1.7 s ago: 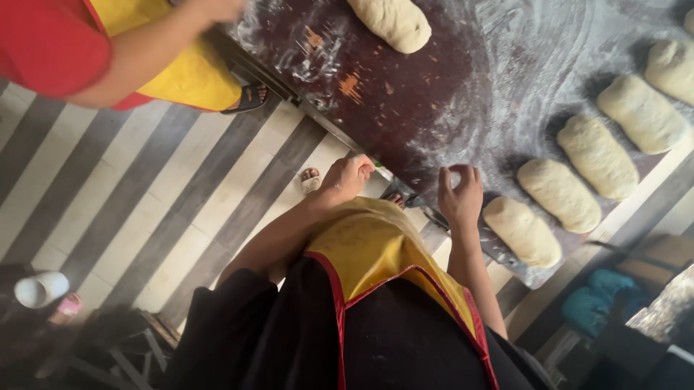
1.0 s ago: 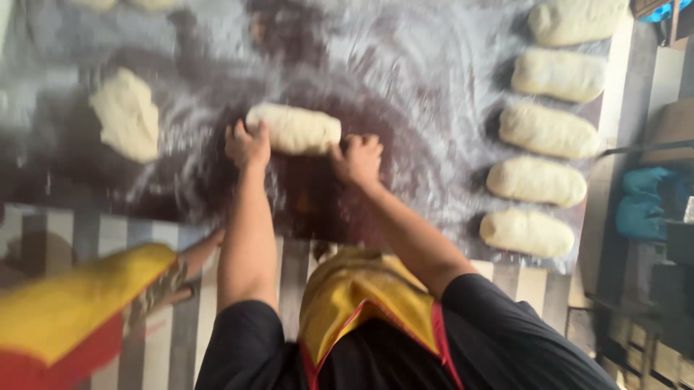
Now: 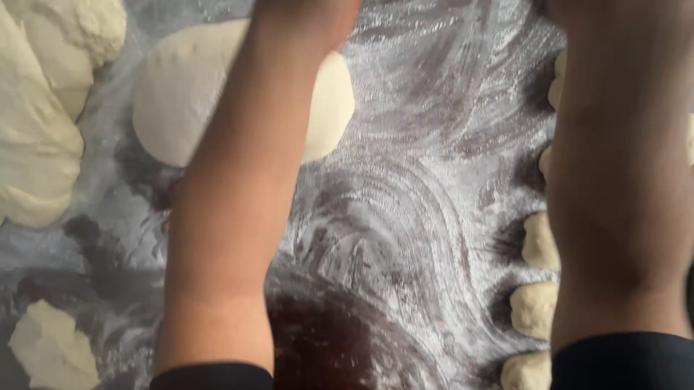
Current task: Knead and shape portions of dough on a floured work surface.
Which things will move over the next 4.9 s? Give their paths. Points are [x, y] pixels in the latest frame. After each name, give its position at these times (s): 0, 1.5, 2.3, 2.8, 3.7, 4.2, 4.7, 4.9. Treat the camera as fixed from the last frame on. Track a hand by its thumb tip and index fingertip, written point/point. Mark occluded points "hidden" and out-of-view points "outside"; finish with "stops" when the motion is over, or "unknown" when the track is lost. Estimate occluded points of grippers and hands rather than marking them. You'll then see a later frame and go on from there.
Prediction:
left hand: [387, 17]/outside outside outside outside outside outside outside outside
right hand: [513, 39]/[514, 20] [277, 376]/[269, 342] outside outside [164, 223]/[165, 237] outside [453, 374]/[450, 361] [463, 371]/[462, 365]

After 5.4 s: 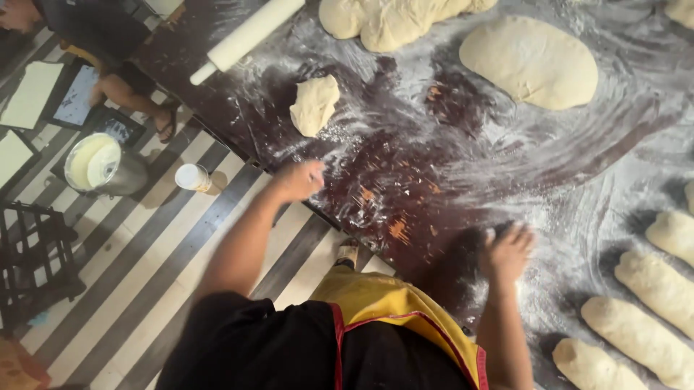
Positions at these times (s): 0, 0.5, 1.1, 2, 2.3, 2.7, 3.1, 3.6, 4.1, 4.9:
dough portion: hidden hidden hidden hidden hidden [405, 121] [405, 121] [393, 142] [422, 203] [414, 235]
left hand: [321, 180]/[323, 164] [260, 55]/[258, 47] [359, 208]/[361, 189] [373, 181]/[354, 161] [376, 179]/[357, 158] [373, 175]/[355, 153] [374, 178]/[355, 159] [370, 186]/[356, 165] [392, 199]/[380, 179] [374, 215]/[385, 202]
right hand: [490, 229]/[523, 221] [490, 278]/[522, 271] [477, 291]/[506, 281] [490, 301]/[527, 305] [436, 251]/[451, 224] [584, 146]/[624, 148] [484, 110]/[491, 110] [391, 127]/[408, 109] [442, 214]/[449, 199] [476, 252]/[478, 245]

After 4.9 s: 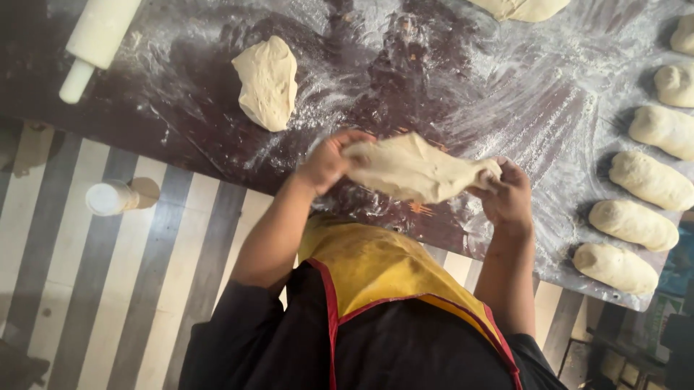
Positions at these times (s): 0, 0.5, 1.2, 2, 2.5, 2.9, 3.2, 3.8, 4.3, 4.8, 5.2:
dough portion: [418, 169] [388, 144] [370, 175] [380, 168] [383, 155] [404, 183] [383, 197] [377, 193] [381, 155] [390, 176] [385, 131]
left hand: [366, 158]/[373, 140] [391, 160]/[389, 147] [405, 174]/[403, 130] [378, 169]/[379, 140] [374, 197]/[378, 162] [395, 165]/[405, 129] [368, 223]/[381, 192] [373, 228]/[383, 207] [387, 162]/[386, 135] [376, 198]/[384, 174] [383, 129]/[374, 103]
right hand: [477, 166]/[477, 159] [417, 136]/[408, 128] [372, 140]/[393, 111] [384, 165]/[397, 141] [389, 211]/[385, 172] [426, 163]/[428, 133] [387, 229]/[389, 199] [399, 216]/[397, 205] [376, 157]/[386, 129] [371, 200]/[393, 173] [379, 127]/[390, 108]

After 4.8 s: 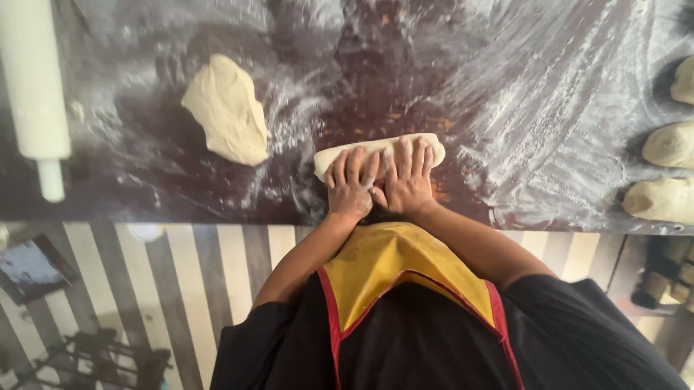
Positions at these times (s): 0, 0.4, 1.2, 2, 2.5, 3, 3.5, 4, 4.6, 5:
dough portion: [380, 155] [351, 107] [350, 110] [417, 216] [529, 230] [497, 215] [490, 232] [471, 228] stops
dough portion: [226, 109] [226, 109] [226, 109] [226, 109] [226, 109] [226, 109] [226, 109] [122, 147] [151, 251] [282, 242]
left hand: [376, 177]/[374, 150] [354, 99]/[333, 71] [351, 132]/[324, 97] [376, 227]/[376, 194] [491, 236]/[490, 200] [457, 216]/[441, 196] [320, 202]/[311, 194] [134, 160]/[141, 175] [184, 256]/[173, 239] [248, 271]/[256, 238]
right hand: [370, 182]/[385, 143] [349, 100]/[354, 68] [361, 134]/[367, 99] [447, 215]/[449, 181] [562, 236]/[560, 220] [530, 224]/[542, 213] [454, 216]/[460, 192] [263, 179]/[259, 166] [221, 153]/[202, 174] [336, 183]/[326, 166]

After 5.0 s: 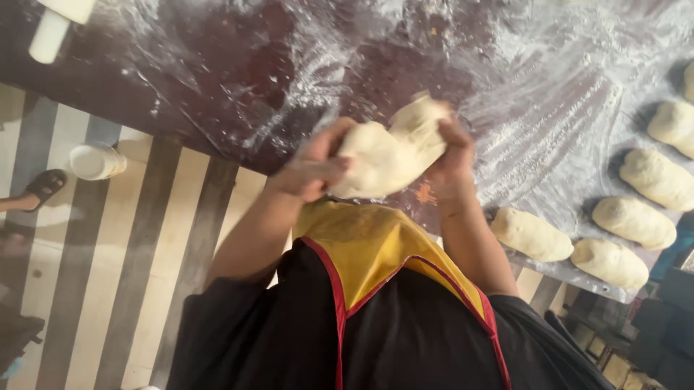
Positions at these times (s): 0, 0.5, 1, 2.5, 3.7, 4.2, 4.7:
dough portion: [388, 152] [383, 112] [372, 95] [358, 120] [364, 137] [374, 135] [374, 73]
left hand: [353, 164]/[365, 137] [366, 94]/[364, 91] [406, 78]/[397, 52] [353, 168]/[353, 122] [347, 193]/[353, 161] [375, 157]/[376, 132] [380, 67]/[371, 56]
right hand: [438, 123]/[430, 105] [424, 121]/[422, 88] [390, 45]/[394, 26] [357, 168]/[360, 125] [372, 200]/[366, 167] [371, 164]/[385, 135] [379, 64]/[382, 51]

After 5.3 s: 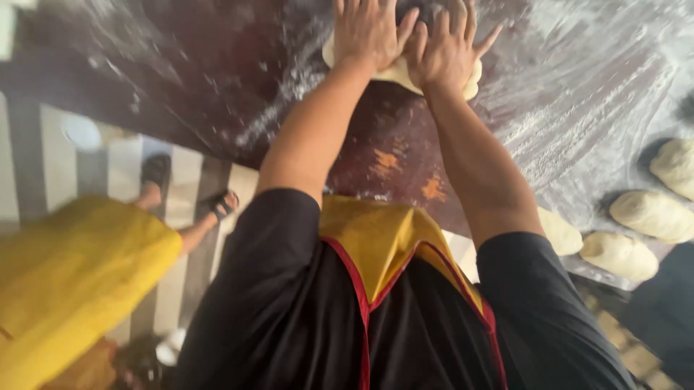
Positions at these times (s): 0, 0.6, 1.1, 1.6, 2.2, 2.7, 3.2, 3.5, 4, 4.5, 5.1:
dough portion: [401, 65] [395, 134] [388, 162] [542, 193] [521, 164] [522, 164] [432, 352] stops
right hand: [419, 36]/[436, 16] [443, 157]/[468, 150] [457, 208]/[450, 176] [587, 234]/[619, 204] [533, 204]/[575, 168] [602, 277]/[618, 264] [603, 365]/[611, 364] [663, 375]/[668, 374] outside outside [606, 173]/[605, 159]

